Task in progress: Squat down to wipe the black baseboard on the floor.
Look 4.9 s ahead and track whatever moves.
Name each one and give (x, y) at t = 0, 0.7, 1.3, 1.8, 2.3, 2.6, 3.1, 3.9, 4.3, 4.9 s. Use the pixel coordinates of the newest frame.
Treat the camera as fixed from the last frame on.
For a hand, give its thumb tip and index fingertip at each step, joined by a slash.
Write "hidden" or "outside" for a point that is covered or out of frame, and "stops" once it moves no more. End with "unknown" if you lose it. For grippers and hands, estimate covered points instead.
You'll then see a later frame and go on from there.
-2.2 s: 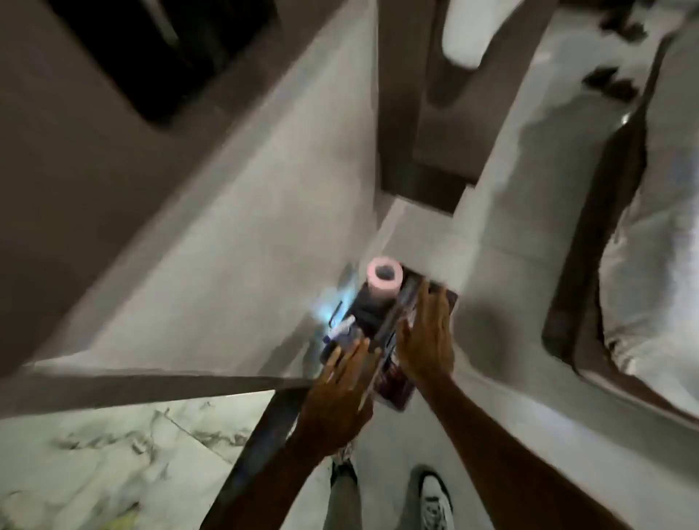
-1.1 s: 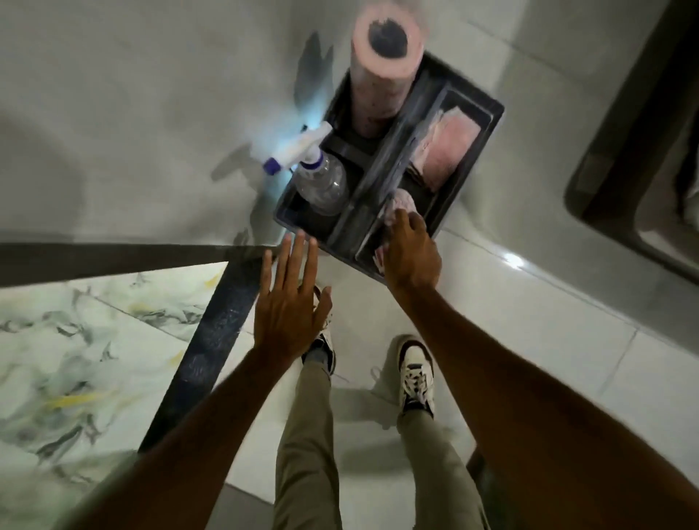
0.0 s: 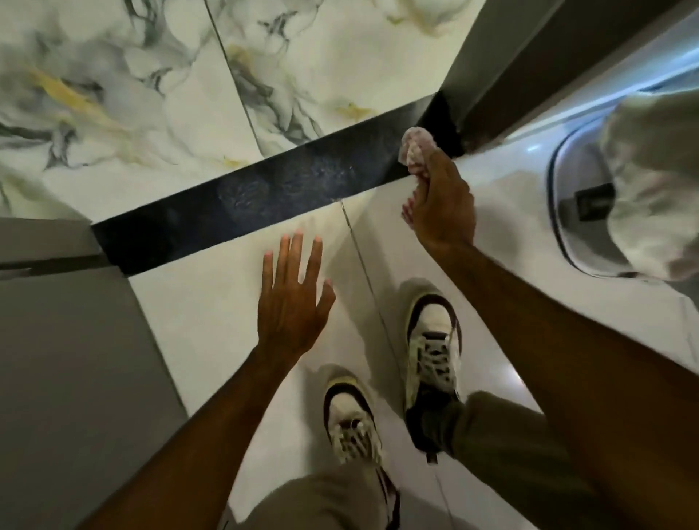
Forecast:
crumpled pink and white rag: (416, 156) (380, 166) (393, 154) (420, 162) (399, 160) (343, 153) (324, 148) (314, 194) (258, 209) (237, 231)
left hand: (331, 279)/(314, 238) (331, 259)/(324, 227) (331, 251)/(323, 221) (329, 250)/(321, 220) (330, 251)/(320, 219) (328, 251)/(320, 219) (324, 248)/(314, 218) (289, 274)/(266, 249) (286, 272)/(261, 248) (263, 281)/(237, 264)
right hand: (411, 183)/(423, 144) (381, 190)/(387, 158) (401, 171)/(414, 144) (424, 180)/(441, 154) (405, 180)/(412, 152) (347, 171)/(345, 138) (326, 160)/(328, 126) (329, 213)/(322, 185) (278, 229)/(264, 203) (263, 251)/(243, 228)

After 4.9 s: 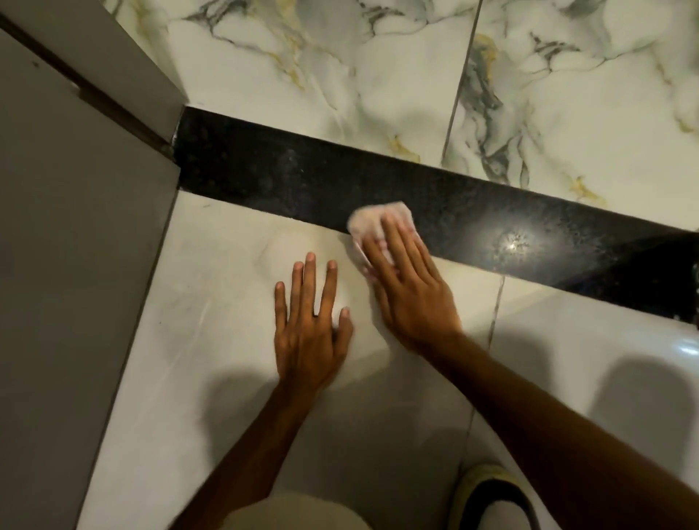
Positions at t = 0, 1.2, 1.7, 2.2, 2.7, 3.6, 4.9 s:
crumpled pink and white rag: (380, 228) (328, 211) (229, 204) (208, 102) (210, 125) (519, 187) (609, 345)
left hand: (342, 306)/(324, 265) (272, 292)/(235, 264) (278, 292)/(235, 267) (276, 292)/(234, 263) (276, 291)/(235, 263) (397, 320)/(393, 268) (496, 355)/(503, 289)
right hand: (376, 273)/(374, 228) (326, 250)/(317, 208) (241, 244)/(220, 205) (206, 136)/(191, 92) (211, 163)/(198, 111) (495, 215)/(514, 173) (585, 387)/(605, 337)

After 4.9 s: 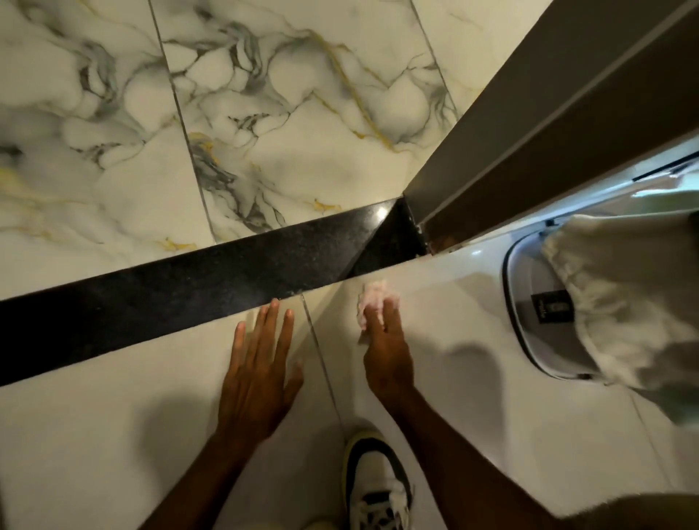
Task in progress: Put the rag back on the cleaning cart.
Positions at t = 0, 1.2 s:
crumpled pink and white rag: (377, 303) outside
left hand: (301, 362)/(284, 314) outside
right hand: (378, 339)/(374, 299) outside

